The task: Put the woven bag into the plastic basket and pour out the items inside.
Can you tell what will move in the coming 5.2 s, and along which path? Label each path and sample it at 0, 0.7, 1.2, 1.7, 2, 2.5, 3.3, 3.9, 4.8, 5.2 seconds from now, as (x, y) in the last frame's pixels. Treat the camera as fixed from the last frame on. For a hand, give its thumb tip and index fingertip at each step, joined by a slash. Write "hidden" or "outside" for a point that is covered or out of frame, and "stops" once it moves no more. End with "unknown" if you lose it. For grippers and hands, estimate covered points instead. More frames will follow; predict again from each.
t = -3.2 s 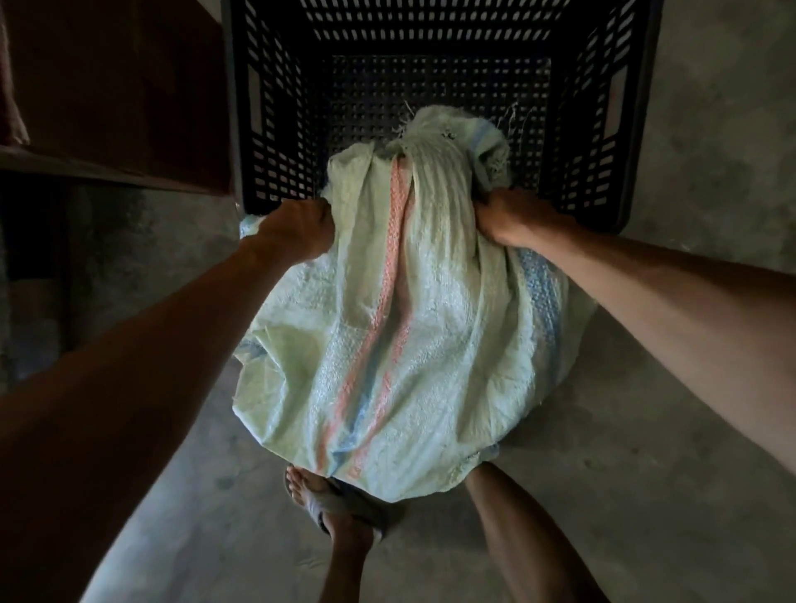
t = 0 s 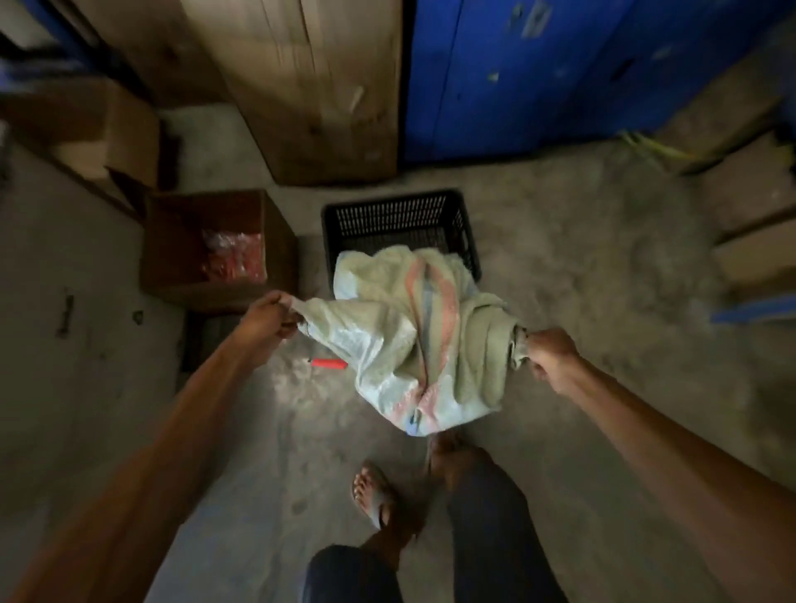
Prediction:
pale green striped woven bag: (410, 338) (474, 137) (476, 14) outside outside hidden hidden outside outside outside
left hand: (287, 304)/(294, 307) (338, 106)/(353, 139) outside outside unknown
right hand: (529, 347)/(524, 348) (563, 28)/(582, 40) outside outside unknown

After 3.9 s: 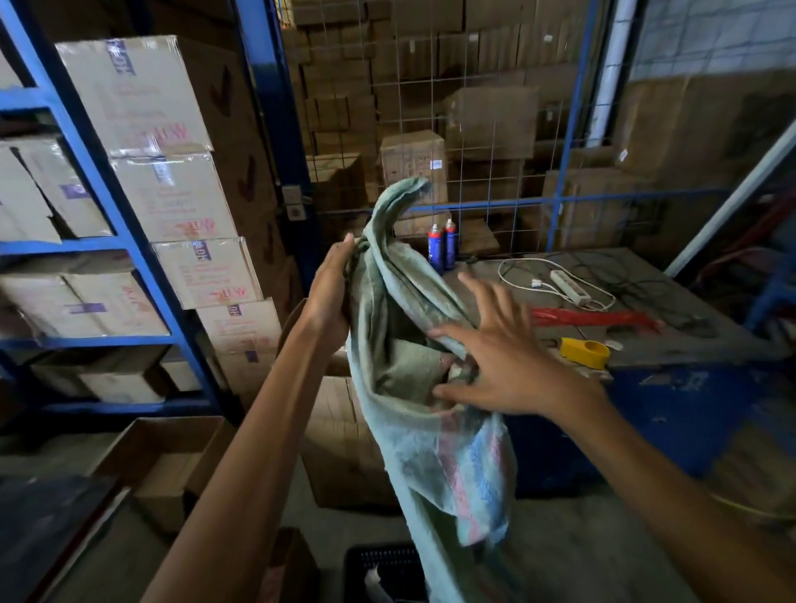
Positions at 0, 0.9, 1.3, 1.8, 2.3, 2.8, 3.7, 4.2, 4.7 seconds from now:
pale green striped woven bag: (429, 398) (465, 370) (446, 348) (364, 360) (379, 408) (381, 320) (404, 469) (330, 413) (395, 418)
left hand: (355, 238)/(379, 254) (386, 285)/(377, 260) (391, 308)/(322, 261) (421, 403)/(419, 403) (392, 377)/(389, 371) (313, 258)/(336, 245) (416, 442)/(394, 404) unknown
right hand: (437, 389)/(429, 339) (495, 265)/(532, 197) (448, 327)/(456, 310) (409, 361)/(435, 293) (390, 467)/(402, 443) (396, 329)/(398, 306) (329, 366)/(331, 311) (384, 501)/(381, 393) (429, 437)/(430, 384)

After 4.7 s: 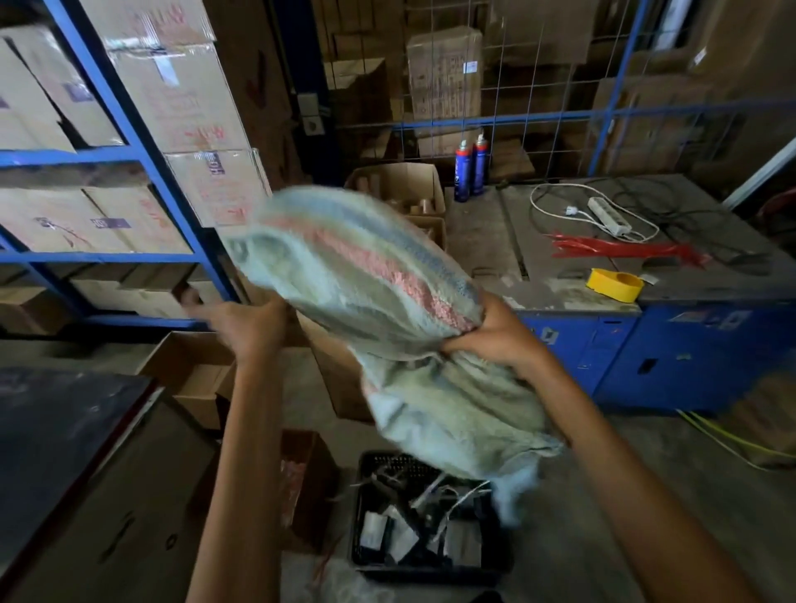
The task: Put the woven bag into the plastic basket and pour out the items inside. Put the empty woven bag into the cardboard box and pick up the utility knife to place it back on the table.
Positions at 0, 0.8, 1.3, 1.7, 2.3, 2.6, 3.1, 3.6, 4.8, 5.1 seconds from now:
pale green striped woven bag: (404, 329) (343, 346) (104, 463) (99, 405) (253, 462) (270, 476) stops
left hand: (295, 292)/(247, 297) (280, 350)/(272, 339) (73, 479)/(78, 475) (38, 435)/(88, 423) (233, 474)/(215, 479) (264, 489)/(246, 481) (236, 566)/(215, 557) outside outside outside
right hand: (439, 350)/(444, 297) (381, 320)/(369, 293) (85, 469)/(131, 377) (89, 400)/(124, 344) (247, 466)/(241, 449) (272, 492)/(261, 476) (256, 525)/(250, 503) outside outside outside

